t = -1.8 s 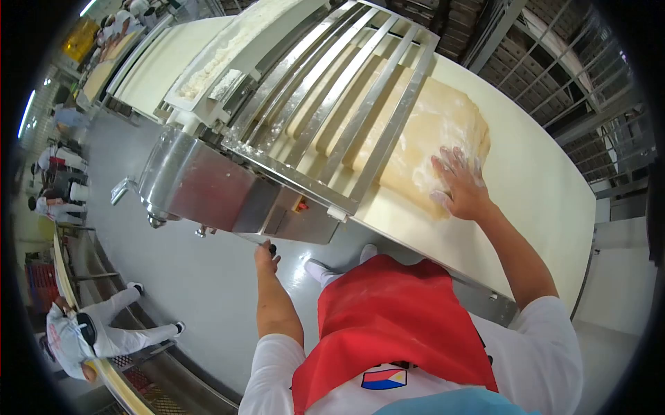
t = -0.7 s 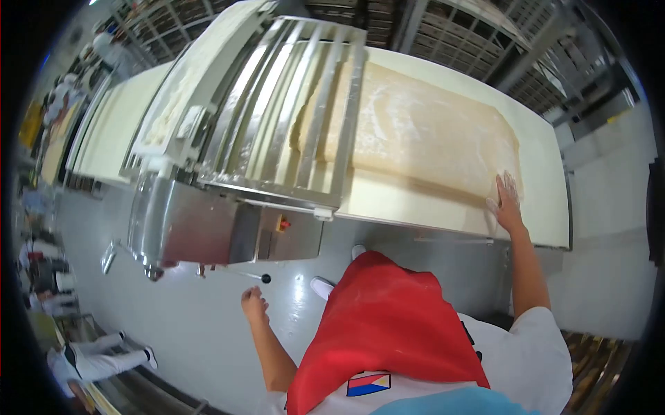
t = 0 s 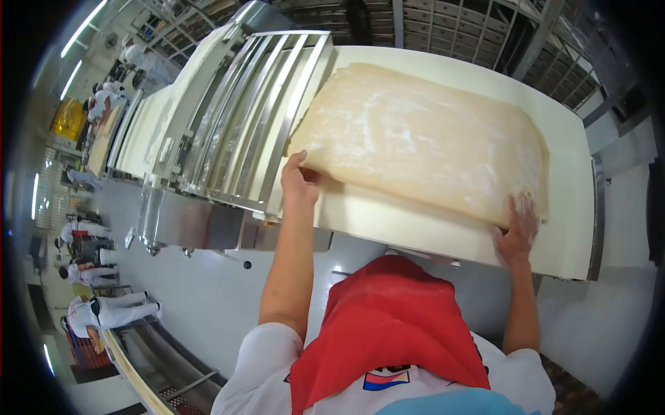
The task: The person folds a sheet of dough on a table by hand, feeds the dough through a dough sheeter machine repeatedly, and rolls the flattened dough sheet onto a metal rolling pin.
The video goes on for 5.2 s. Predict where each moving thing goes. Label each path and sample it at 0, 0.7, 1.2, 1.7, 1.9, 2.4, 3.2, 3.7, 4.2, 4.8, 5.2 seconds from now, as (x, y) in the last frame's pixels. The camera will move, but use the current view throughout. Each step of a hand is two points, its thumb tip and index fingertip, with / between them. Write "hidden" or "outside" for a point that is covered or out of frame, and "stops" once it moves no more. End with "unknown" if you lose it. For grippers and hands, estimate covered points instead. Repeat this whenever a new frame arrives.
dough sheet: (421, 140) (419, 150) (367, 159) (367, 159) (367, 159) (367, 159) (317, 134) (281, 137) (267, 138) (239, 136) (157, 133)
control lever with black knob: (247, 265) (247, 265) (247, 265) (238, 262) (226, 259) (227, 265) stops
chrome thickness adjustment handle: (130, 237) (130, 237) (130, 237) (132, 234) (144, 232) (157, 238) (152, 246) (159, 239) stops
left hand: (303, 152)/(309, 151) (321, 177)/(306, 178) (162, 266)/(158, 264) (132, 238)/(131, 235) (144, 238)/(144, 237) (164, 240)/(153, 231) (171, 265)/(151, 263) (160, 234)/(161, 235) stops
right hand: (495, 229)/(514, 195) (498, 227)/(513, 196) (351, 240)/(348, 231) (237, 270)/(242, 259) (228, 267)/(233, 264) (247, 267)/(248, 257) (377, 200)/(368, 163) (318, 193)/(311, 162) (296, 189)/(287, 160) (277, 193)/(274, 175) (227, 246)/(219, 242)

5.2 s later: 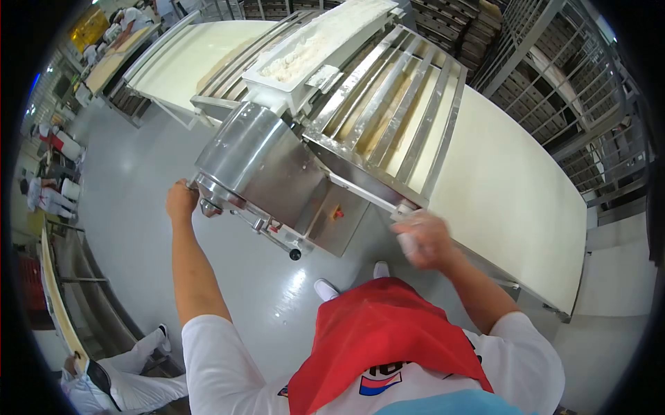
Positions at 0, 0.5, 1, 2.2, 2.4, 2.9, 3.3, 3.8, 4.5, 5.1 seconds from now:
dough sheet: (369, 112) (369, 112) (369, 112) (369, 112) (369, 112) (369, 112) (369, 112) (420, 122) (464, 146) (465, 163)
chrome thickness adjustment handle: (190, 188) (189, 186) (191, 185) (215, 205) (215, 205) (212, 210) (212, 212) (211, 223) (210, 222) (213, 212)
left hand: (193, 186)/(188, 187) (193, 187)/(188, 188) (194, 186)/(188, 188) (218, 208)/(213, 205) (220, 210)/(213, 207) (223, 211)/(221, 204) (226, 205)/(217, 198) (227, 203)/(215, 195) (225, 202)/(215, 197) (223, 205)/(215, 203)
right hand: (405, 237)/(398, 230) (283, 269)/(276, 258) (307, 265)/(301, 261) (450, 287)/(451, 282) (434, 283)/(435, 274) (446, 242)/(440, 228) (475, 197)/(474, 180) (433, 136)/(432, 118) (487, 172)/(484, 153) (511, 205)/(518, 192)

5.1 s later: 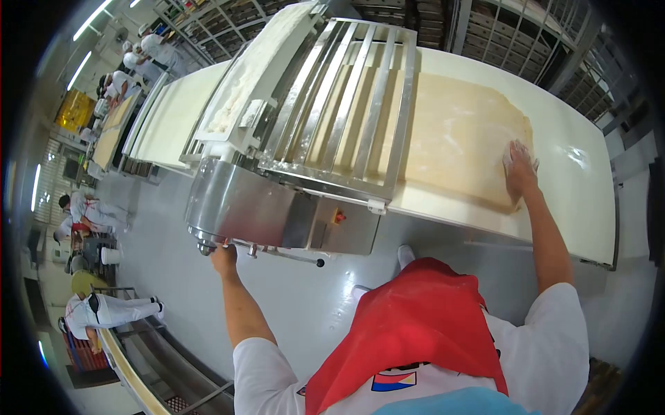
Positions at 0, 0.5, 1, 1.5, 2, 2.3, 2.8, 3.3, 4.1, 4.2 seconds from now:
dough sheet: (436, 133) (458, 139) (458, 139) (458, 139) (458, 139) (458, 139) (436, 129) (411, 133) (388, 124) (390, 123)
control lever with black knob: (320, 262) (320, 262) (314, 261) (300, 266) stops
chrome thickness adjustment handle: (222, 247) (220, 246) (222, 247) (237, 240) (237, 241) (240, 245) stops
left hand: (228, 239)/(222, 239) (230, 236)/(219, 235) (231, 241)/(220, 241) (243, 243)/(239, 244) (248, 241)/(239, 241) (248, 248)/(240, 237) (245, 244)/(237, 237) (250, 246)/(239, 242) stops
right hand: (505, 161)/(510, 144) (363, 273)/(359, 259) (312, 268)/(315, 263) (303, 275)/(303, 263) (418, 264)/(401, 251) (451, 258)/(432, 250) (491, 207)/(485, 179) (443, 192)/(439, 159) (394, 181)/(387, 152) (388, 179)/(380, 151)

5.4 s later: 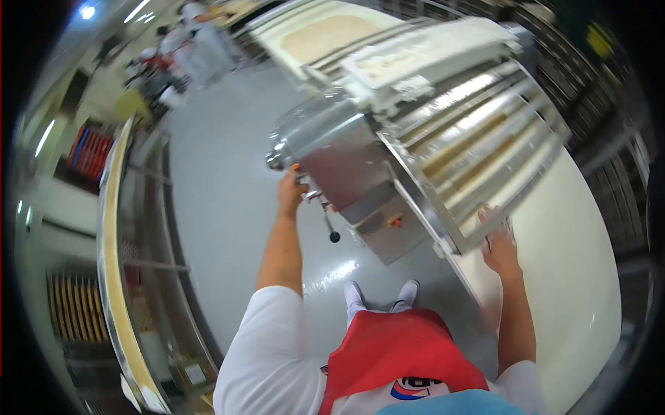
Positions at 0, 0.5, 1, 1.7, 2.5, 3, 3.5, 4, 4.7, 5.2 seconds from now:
control lever with black knob: (335, 237) (335, 237) (331, 233) (352, 244) stops
left hand: (303, 188)/(299, 170) (302, 171)/(294, 165) (299, 170)/(294, 170) (305, 187)/(307, 180) (301, 184)/(301, 179) (307, 185)/(305, 181) stops
right hand: (482, 236)/(485, 223) (401, 287)/(397, 273) (326, 243)/(324, 229) (349, 257)/(345, 245) (383, 76)/(366, 68) (442, 54)/(439, 44) (571, 307)/(568, 302) outside (517, 274)/(517, 266) (568, 388)/(572, 384)

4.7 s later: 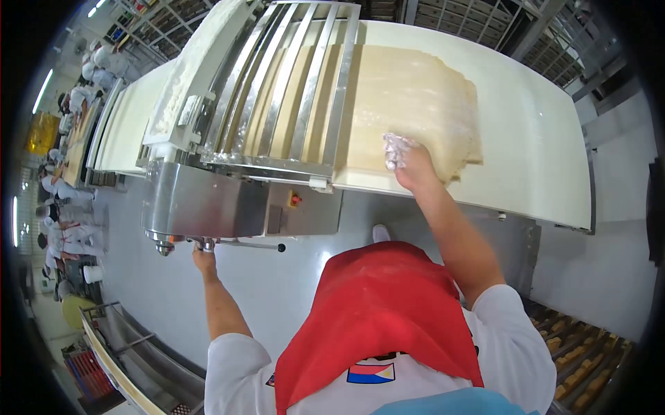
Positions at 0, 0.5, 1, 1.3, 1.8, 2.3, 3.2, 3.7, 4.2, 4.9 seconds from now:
dough sheet: (384, 109) (384, 109) (384, 109) (384, 109) (384, 109) (384, 109) (384, 109) (384, 109) (384, 109) (455, 100)
control lever with black knob: (282, 247) (282, 247) (282, 247) (282, 247) (282, 247) (277, 251) (253, 250) (257, 255) stops
left hand: (211, 240)/(206, 238) (210, 239)/(203, 239) (211, 240)/(204, 242) (211, 236)/(203, 241) (210, 239)/(203, 243) (258, 245)/(263, 244) (212, 241)/(210, 244) (218, 247)/(214, 247) (223, 241)/(212, 236) (226, 245)/(213, 238)
right hand: (404, 143)/(398, 137) (564, 172)/(565, 166) (509, 160)/(514, 153) (597, 202)/(595, 198) (507, 132)/(501, 125) (404, 169)/(402, 162) (254, 256)/(258, 251) (338, 237)/(333, 225) (447, 212)/(435, 196) (468, 182)/(459, 161)

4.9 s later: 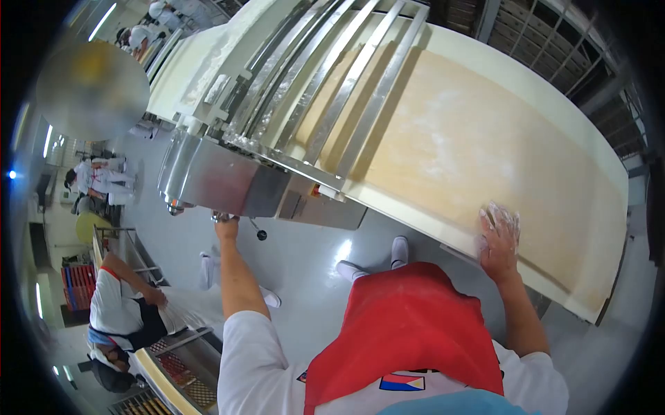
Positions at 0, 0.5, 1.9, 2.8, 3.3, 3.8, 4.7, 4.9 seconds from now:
dough sheet: (478, 166) (449, 158) (420, 137) (403, 110) (364, 99) (333, 96) (148, 92) (148, 92)
right hand: (486, 239)/(484, 214) (481, 236)/(491, 208) (440, 219)/(437, 189) (400, 197)/(397, 164) (367, 180)/(376, 140) (355, 158)/(351, 131) (374, 186)/(370, 175) (300, 233)/(294, 224)

